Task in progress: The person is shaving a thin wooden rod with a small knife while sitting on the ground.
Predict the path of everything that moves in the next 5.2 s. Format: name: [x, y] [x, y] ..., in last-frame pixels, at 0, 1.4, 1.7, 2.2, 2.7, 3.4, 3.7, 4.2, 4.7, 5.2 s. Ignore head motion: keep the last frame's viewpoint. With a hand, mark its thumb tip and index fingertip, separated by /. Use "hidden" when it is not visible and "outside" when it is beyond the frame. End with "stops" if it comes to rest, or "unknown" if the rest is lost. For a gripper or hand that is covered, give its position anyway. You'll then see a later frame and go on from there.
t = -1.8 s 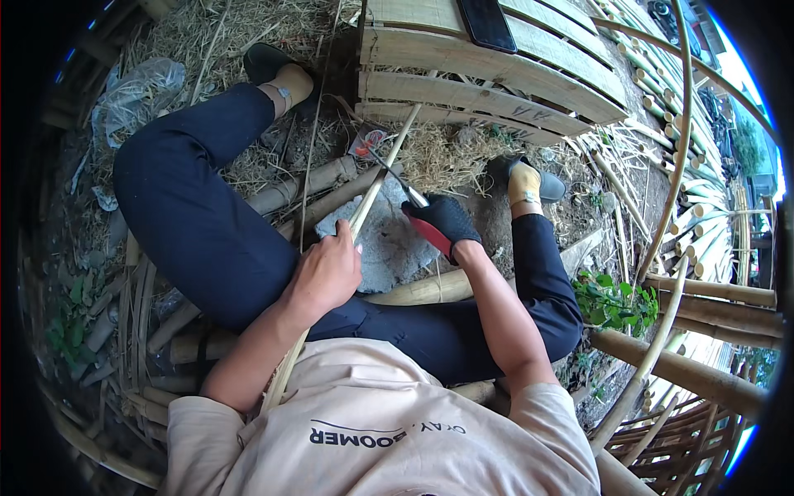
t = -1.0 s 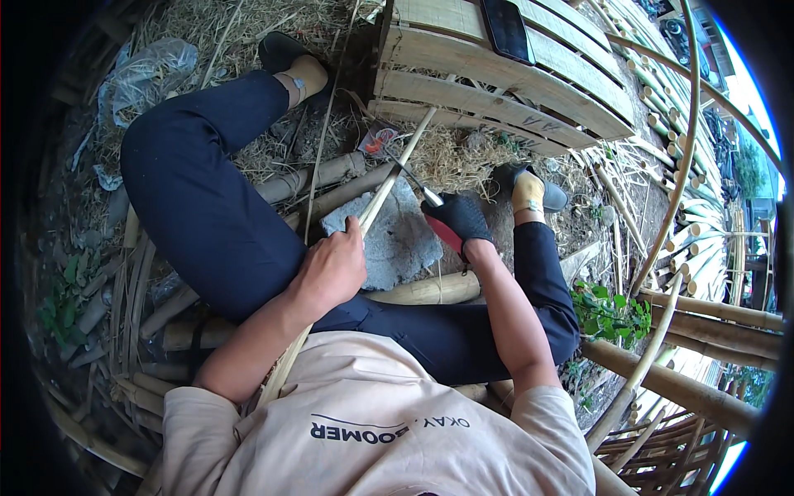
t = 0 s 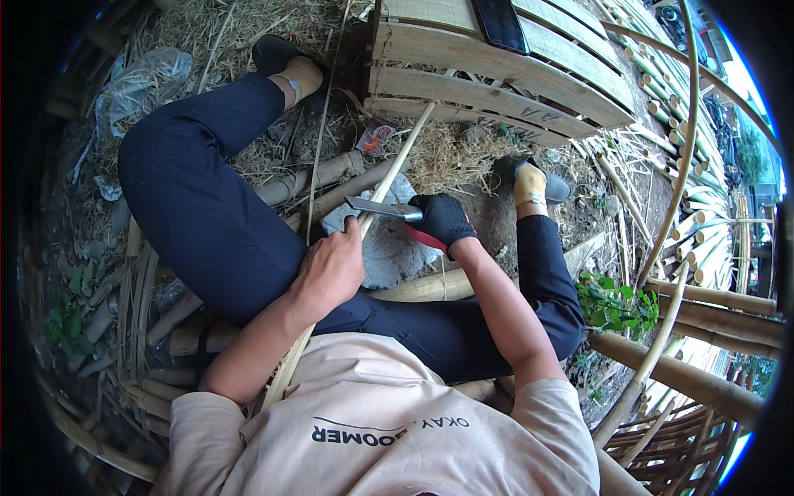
thin wooden rod: [368, 218] [370, 218] [375, 215] [379, 218] [375, 217] [384, 215] [381, 219] [380, 218] [383, 219] [387, 217]
small knife: [393, 210] [400, 203] [432, 179] [422, 174] [410, 196] [451, 172] [411, 185] [429, 168] [416, 199] [443, 175]
left hand: [348, 253]/[346, 228] [353, 250]/[350, 233] [351, 255]/[349, 223] [353, 256]/[352, 234] [352, 253]/[350, 231] [356, 254]/[355, 238] stops
right hand: [407, 221]/[411, 215] [412, 216]/[418, 214] [435, 197]/[445, 200] [432, 193]/[441, 195] [422, 213]/[429, 211] [458, 193]/[465, 196] [421, 208]/[429, 199] [435, 187]/[442, 188] [422, 215]/[429, 209] [446, 199]/[452, 197]

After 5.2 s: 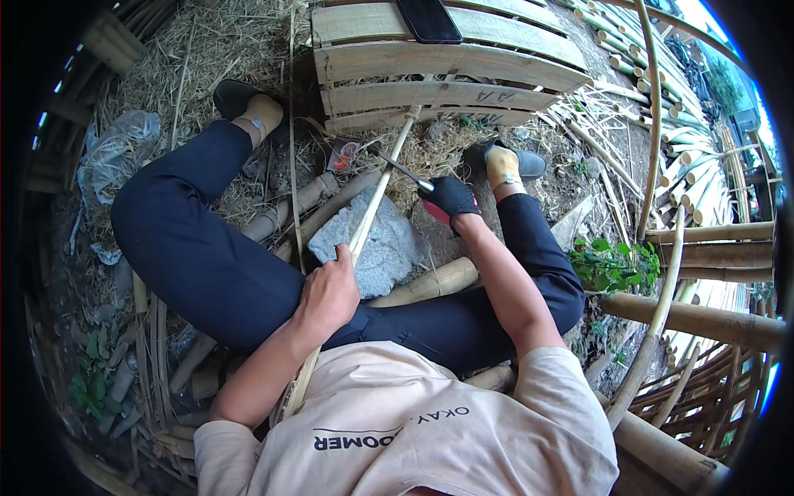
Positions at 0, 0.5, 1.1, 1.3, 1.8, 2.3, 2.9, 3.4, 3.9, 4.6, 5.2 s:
small knife: [413, 177] [375, 226] [377, 230] [405, 199] [379, 231] [411, 195] [418, 184] [391, 217] [392, 212] [386, 215] [413, 182]
left hand: [348, 270]/[340, 258] [361, 257]/[343, 255] [359, 262]/[345, 256] [358, 262]/[344, 256] [361, 261]/[347, 255] [360, 260]/[347, 258] [366, 259]/[354, 260] [361, 251]/[352, 254] [360, 249]/[351, 253] [365, 258]/[351, 256] [365, 255]/[353, 257]
right hand: [420, 200]/[426, 196] [394, 244]/[401, 235] [400, 243]/[401, 236] [418, 215]/[425, 215] [390, 245]/[398, 240] [418, 217]/[427, 217] [427, 203]/[434, 202] [405, 230]/[410, 226] [405, 221]/[410, 214] [399, 229]/[405, 226] [420, 201]/[428, 195]

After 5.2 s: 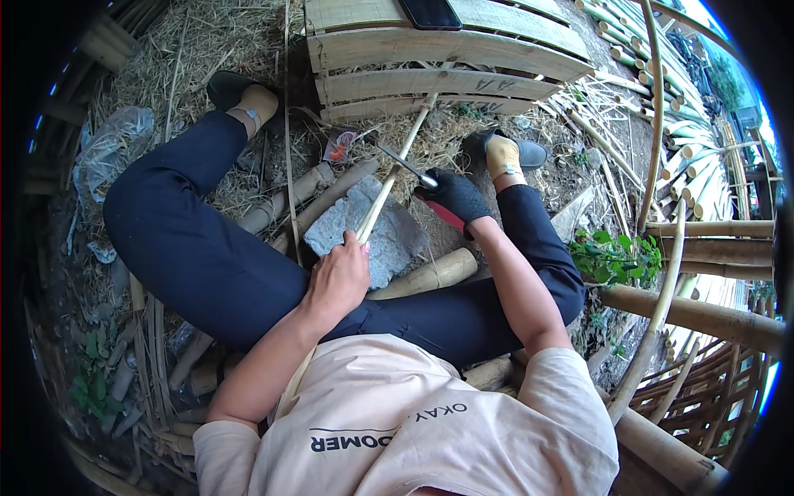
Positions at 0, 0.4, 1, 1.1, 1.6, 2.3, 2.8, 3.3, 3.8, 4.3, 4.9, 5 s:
small knife: [414, 171] [415, 165] [411, 161] [410, 168] [398, 177] [390, 193] [402, 181] [403, 176] [399, 176] [397, 182] [413, 166] [413, 165]
left hand: [365, 246]/[352, 248] [363, 250]/[351, 249] [356, 262]/[346, 265] [357, 254]/[346, 253] [368, 217]/[364, 234] [363, 216]/[364, 237] [365, 218]/[362, 238] [364, 216]/[361, 234] [358, 217]/[359, 237] [362, 219]/[359, 239] stops
right hand: [421, 190]/[429, 185] [421, 177]/[428, 179] [416, 183]/[424, 182] [417, 190]/[424, 188] [406, 197]/[414, 192] [397, 207]/[406, 203] [410, 201]/[417, 199] [414, 188]/[420, 187] [412, 193]/[417, 192] [412, 195]/[416, 191] [420, 188]/[423, 186] [423, 185]/[427, 184]

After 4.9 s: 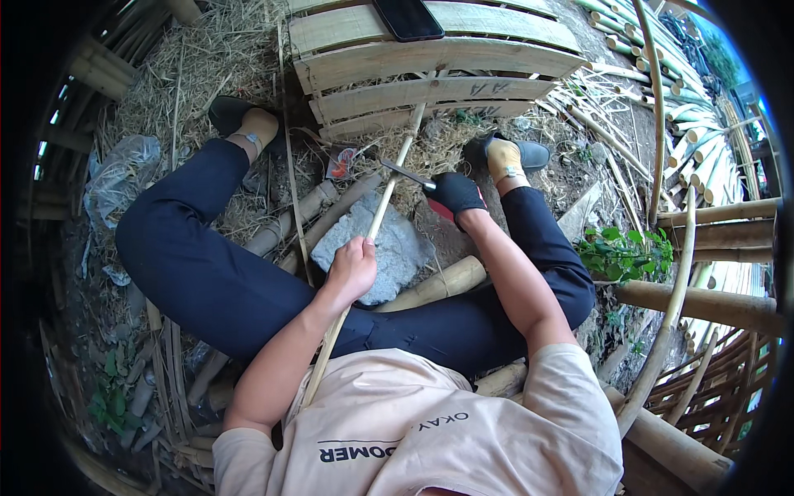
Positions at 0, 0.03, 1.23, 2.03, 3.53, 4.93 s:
thin wooden rod: [375, 227] [374, 227] [379, 231] [376, 234] [374, 238] [373, 243]
small knife: [414, 177] [414, 176] [415, 182] [422, 170] [402, 196] [404, 184]
left hand: [368, 237]/[365, 250] [367, 236]/[364, 250] [369, 242]/[370, 259] [368, 244]/[369, 262] [367, 246]/[364, 259] [364, 257]/[364, 269]

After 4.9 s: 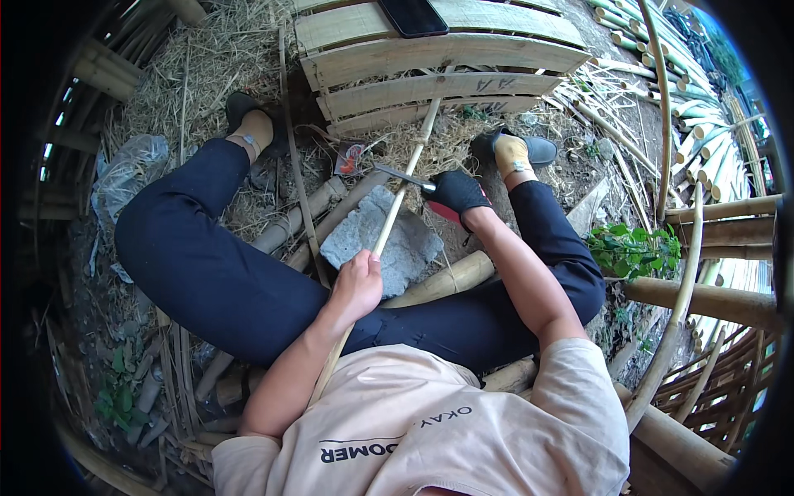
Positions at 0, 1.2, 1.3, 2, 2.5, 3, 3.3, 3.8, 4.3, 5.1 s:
small knife: [413, 180] [402, 196] [424, 172] [422, 167] [423, 176] [431, 169] [416, 198] [444, 160] [420, 188] [447, 156]
right hand: [430, 194]/[433, 193] [427, 194]/[432, 191] [433, 189]/[439, 187] [439, 183]/[440, 180] [440, 183]/[442, 180] [454, 187]/[458, 181] [439, 188]/[441, 180] [458, 175]/[461, 172] [445, 178]/[446, 175] [456, 175]/[461, 170]

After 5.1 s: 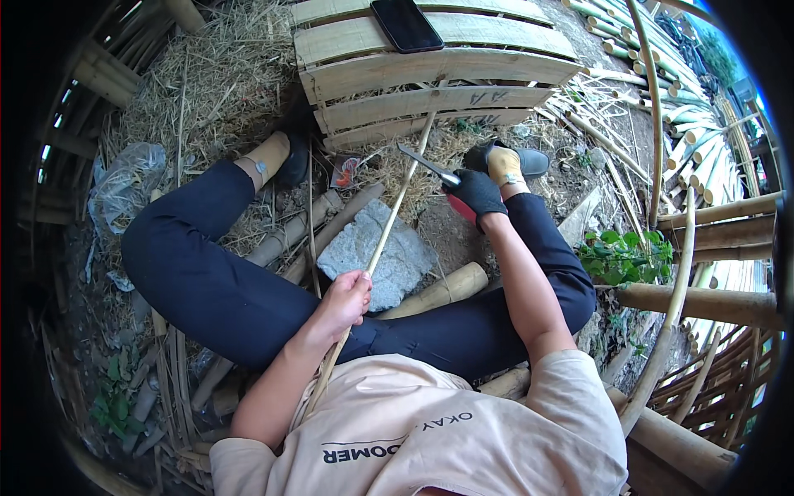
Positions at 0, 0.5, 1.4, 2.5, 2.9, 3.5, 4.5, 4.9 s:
small knife: [435, 169] [418, 175] [420, 163] [427, 164] [424, 166] [422, 172] stops
right hand: [444, 188]/[450, 182] [435, 193]/[439, 186] [432, 189]/[438, 186] [436, 187]/[440, 186] [435, 189]/[437, 186] stops

